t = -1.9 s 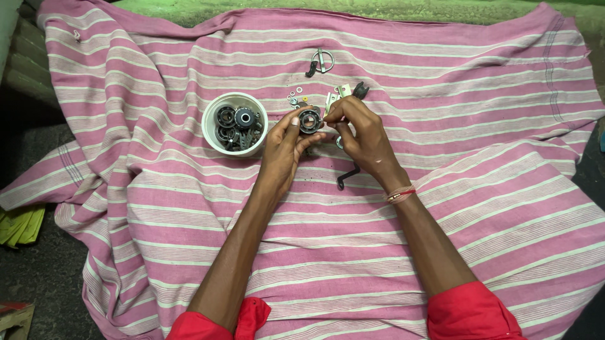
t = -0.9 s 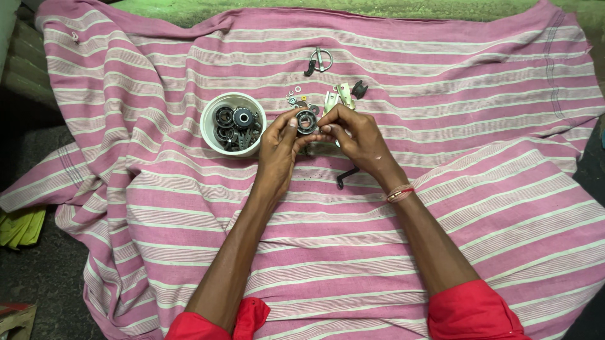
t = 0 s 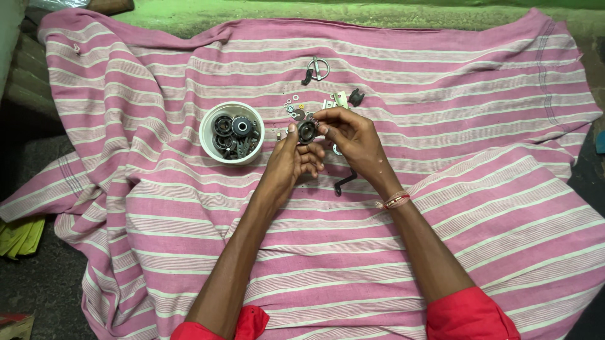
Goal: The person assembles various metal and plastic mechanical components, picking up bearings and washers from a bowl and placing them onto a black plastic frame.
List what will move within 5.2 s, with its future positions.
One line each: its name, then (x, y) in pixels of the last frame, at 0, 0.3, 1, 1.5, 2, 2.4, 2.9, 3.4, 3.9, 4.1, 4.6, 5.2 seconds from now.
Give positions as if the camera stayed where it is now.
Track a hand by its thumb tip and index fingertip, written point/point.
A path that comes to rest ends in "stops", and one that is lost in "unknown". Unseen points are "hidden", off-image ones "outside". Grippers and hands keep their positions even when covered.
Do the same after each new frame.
dark steel ball bearing: (306, 130) (303, 128) (304, 129) (304, 131) (305, 131) (305, 131) (302, 132) (303, 133) (298, 131) (295, 130) (293, 128) (307, 138)
small thin metal pin: hidden hidden (317, 127) (317, 128) (318, 128) (318, 126) (315, 128) (316, 128) (309, 135) (307, 135) (314, 125) (314, 132)
left hand: (290, 125)/(318, 137) (285, 122)/(315, 134) (287, 122)/(317, 136) (285, 121)/(321, 136) (285, 121)/(321, 138) (286, 122)/(320, 139) (285, 121)/(317, 140) (287, 121)/(317, 140) (290, 119)/(303, 140) (279, 117)/(302, 139) (277, 119)/(308, 133) (290, 122)/(317, 150)
right hand: (321, 127)/(313, 116) (321, 128)/(317, 120) (323, 132)/(320, 125) (329, 129)/(324, 126) (326, 128)/(322, 123) (324, 126)/(321, 122) (328, 129)/(319, 122) (330, 129)/(320, 123) (316, 137)/(313, 130) (316, 135)/(312, 129) (322, 125)/(316, 123) (322, 131)/(318, 126)

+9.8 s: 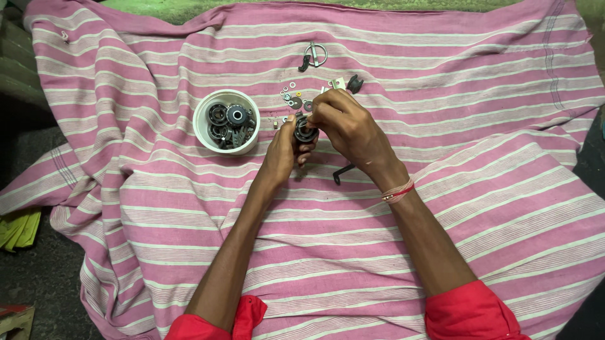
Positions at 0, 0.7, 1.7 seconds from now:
dark steel ball bearing: (305, 129) (302, 128) (293, 119)
left hand: (290, 116)/(313, 140) (285, 114)/(309, 138) (276, 111)/(301, 126)
right hand: (313, 123)/(317, 119) (309, 118)/(314, 115) (296, 134)/(306, 129)

